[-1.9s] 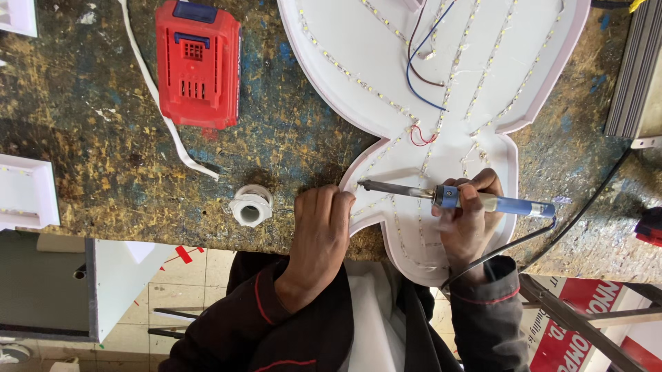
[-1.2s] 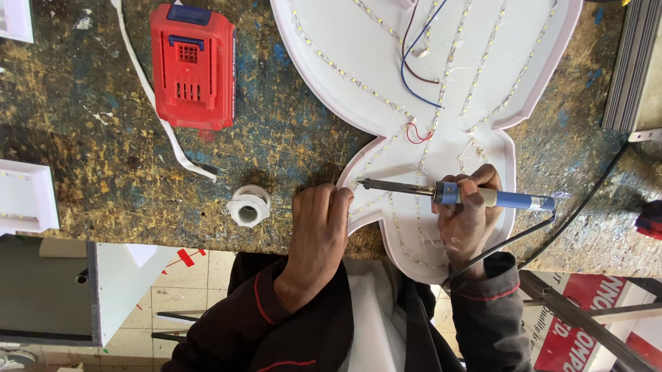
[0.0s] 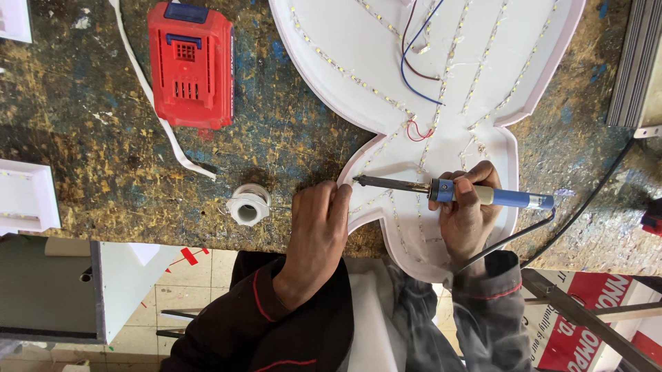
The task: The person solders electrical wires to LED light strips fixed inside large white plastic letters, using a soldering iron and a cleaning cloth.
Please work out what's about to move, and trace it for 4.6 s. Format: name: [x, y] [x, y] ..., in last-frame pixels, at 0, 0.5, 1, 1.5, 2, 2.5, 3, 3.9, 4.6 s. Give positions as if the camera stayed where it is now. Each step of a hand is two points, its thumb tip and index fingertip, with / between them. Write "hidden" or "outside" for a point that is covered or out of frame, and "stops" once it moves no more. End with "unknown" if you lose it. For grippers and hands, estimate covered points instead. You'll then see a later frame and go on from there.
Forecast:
blue-handled soldering iron: [442, 190] [441, 193] [439, 194] [438, 192] [435, 198] [436, 198] [434, 199] [431, 207] [435, 207]
right hand: [461, 180]/[460, 186] [458, 185]/[459, 191] [457, 184]/[458, 190] [456, 183]/[454, 187] [452, 191]/[452, 194] [455, 193]/[454, 196] [454, 195]/[454, 198] [446, 209]/[451, 211] [448, 209]/[452, 210]

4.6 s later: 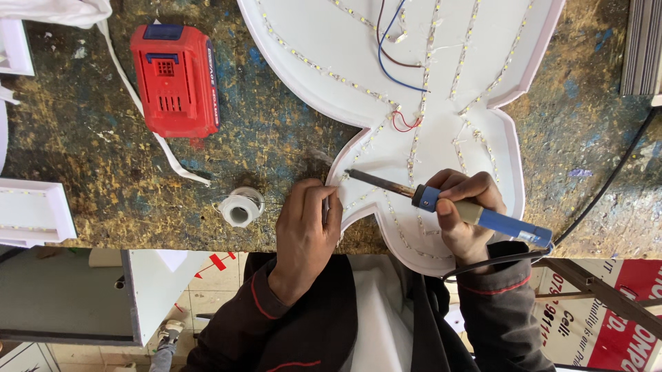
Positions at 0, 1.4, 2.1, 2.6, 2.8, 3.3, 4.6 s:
blue-handled soldering iron: [427, 198] [423, 165] [416, 160] [559, 113] outside [641, 125] [438, 177]
thin blue wire: [379, 52] [379, 52] [379, 52] [379, 52] [379, 52] hidden [277, 200]
thin silver solder wire: [342, 181] [192, 153] [192, 153] [209, 142] [215, 138] [231, 127] [231, 127]
left hand: [333, 192]/[331, 190] [282, 138]/[288, 132] [285, 140]/[292, 134] [276, 100]/[278, 94] [310, 37]/[314, 38] [402, 55]/[406, 53] [337, 198]/[337, 206]
right hand: [440, 200]/[447, 201] [440, 141]/[449, 152] [431, 135]/[434, 147] [603, 88]/[590, 106] outside outside/[658, 125] [457, 162]/[455, 170]

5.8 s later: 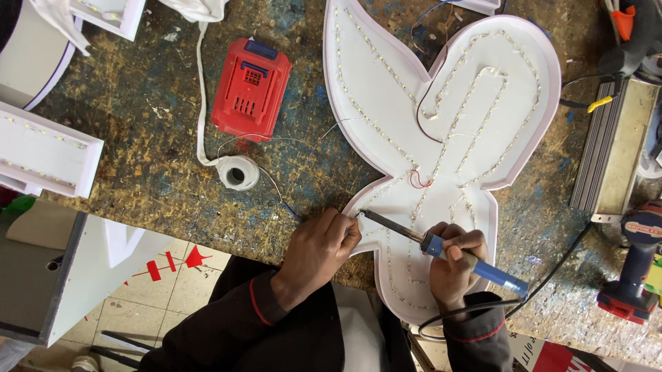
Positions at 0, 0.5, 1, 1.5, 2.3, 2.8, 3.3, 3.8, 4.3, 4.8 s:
blue-handled soldering iron: [433, 245] [433, 248] [433, 246] [449, 243] [526, 237] [527, 237] [524, 234] [462, 232] [435, 230] [440, 225]
thin blue wire: [292, 211] [290, 211] [290, 209] [291, 210] [279, 217] stops
thin brown wire: [419, 105] [419, 105] [419, 105] [419, 105] [448, 73] [437, 76] [425, 128] [359, 222] [292, 206] [288, 203]
left hand: [349, 221]/[348, 228] [350, 220]/[343, 235] [350, 220]/[343, 235] [349, 221]/[344, 233] [422, 121]/[425, 132] [424, 130]/[422, 138] [414, 171]/[427, 195] [348, 226]/[346, 233] [351, 225]/[348, 228] [349, 227]/[346, 236]
right hand: [454, 244]/[451, 250] [450, 249]/[448, 252] [452, 249]/[447, 252] [474, 246]/[467, 249] [557, 251]/[537, 249] [560, 250]/[537, 247] [559, 246]/[535, 242] [486, 228]/[477, 239] [455, 223]/[454, 237] [462, 217]/[461, 230]

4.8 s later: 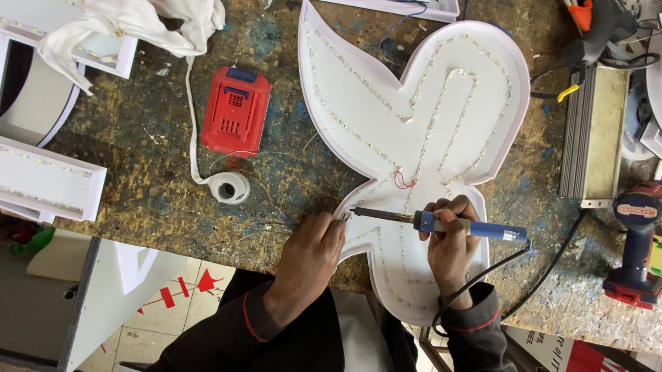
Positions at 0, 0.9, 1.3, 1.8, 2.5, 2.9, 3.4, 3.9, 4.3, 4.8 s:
blue-handled soldering iron: [425, 221] [421, 222] [420, 223] [419, 224] [416, 237] [415, 240] [418, 239] [443, 238] [486, 238] [549, 215]
left hand: [340, 231]/[337, 239] [340, 224]/[341, 227] [342, 225]/[342, 229] [341, 225]/[342, 229] [343, 226]/[342, 230] [344, 226]/[342, 227] [343, 225]/[341, 229] [340, 225]/[340, 233] [341, 224]/[340, 231] [339, 240]/[334, 208]
right hand: [445, 211]/[446, 225] [436, 214]/[435, 223] [437, 214]/[434, 222] [434, 215]/[432, 223] [427, 238]/[427, 244] [428, 247]/[423, 249] [433, 244]/[427, 244] [466, 246]/[458, 246] [517, 240]/[509, 244] [526, 234]/[537, 225]

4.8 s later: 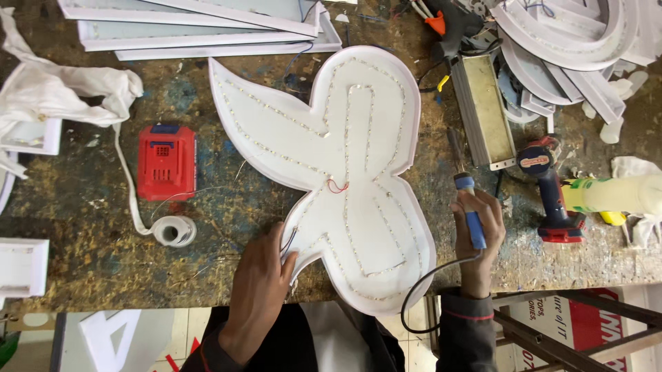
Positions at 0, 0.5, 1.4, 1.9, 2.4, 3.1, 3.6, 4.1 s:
blue-handled soldering iron: [464, 184] [496, 168] [481, 157] stops
red battery pack: [167, 162] [167, 162] [167, 162] [117, 135] [261, 210] [248, 206] stops
thin blue wire: [289, 242] [289, 242] [289, 242] hidden hidden [281, 278] [295, 275] [266, 262]
thin brown wire: [238, 243] [238, 243] [238, 243] [244, 283] [252, 338] [220, 278] [240, 226] [247, 226]
left hand: [295, 255]/[282, 226] [305, 253]/[290, 218] [175, 185]/[127, 164] [136, 136]/[98, 133] [286, 214]/[240, 203] [269, 321]/[277, 274] [251, 248]/[267, 254] [255, 236]/[265, 261]
right hand: [454, 206]/[459, 195] [468, 185]/[473, 164] [486, 201]/[504, 163] [249, 270]/[238, 257] [257, 309]/[262, 300] [286, 242]/[281, 232] [287, 237]/[295, 209] [273, 234]/[275, 241]

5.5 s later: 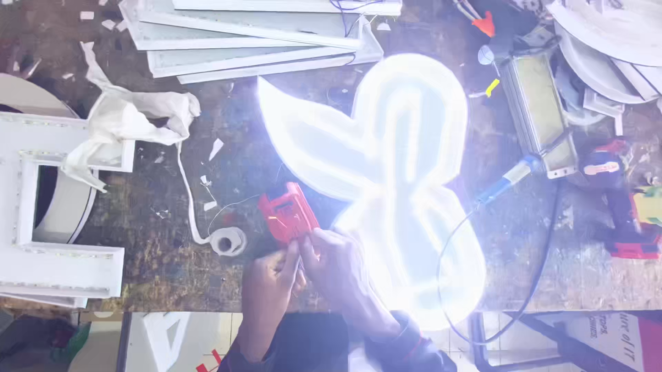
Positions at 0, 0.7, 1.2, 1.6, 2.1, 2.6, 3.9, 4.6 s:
white butterfly-shaped LED sign: [398, 186] [398, 186] [398, 186] [391, 187] [384, 176] [377, 184] [478, 145] outside
red battery pack: [289, 215] [289, 215] [273, 243] [271, 268] stops
thin brown wire: [281, 225] [256, 269] [245, 260] [249, 247] [249, 247] [249, 247] hidden hidden
left hand: [294, 243]/[297, 286] [303, 304]/[294, 289] [273, 268]/[273, 252] [366, 265]/[331, 226] [330, 212]/[332, 215] [337, 209]/[322, 203] [402, 234]/[402, 192] [335, 170]/[321, 156]
right hand: [306, 238]/[321, 264] [275, 249]/[305, 188] [273, 248]/[291, 207] [393, 287]/[396, 280] [441, 276]/[443, 270] [478, 273]/[481, 266] [615, 289]/[601, 260] outside

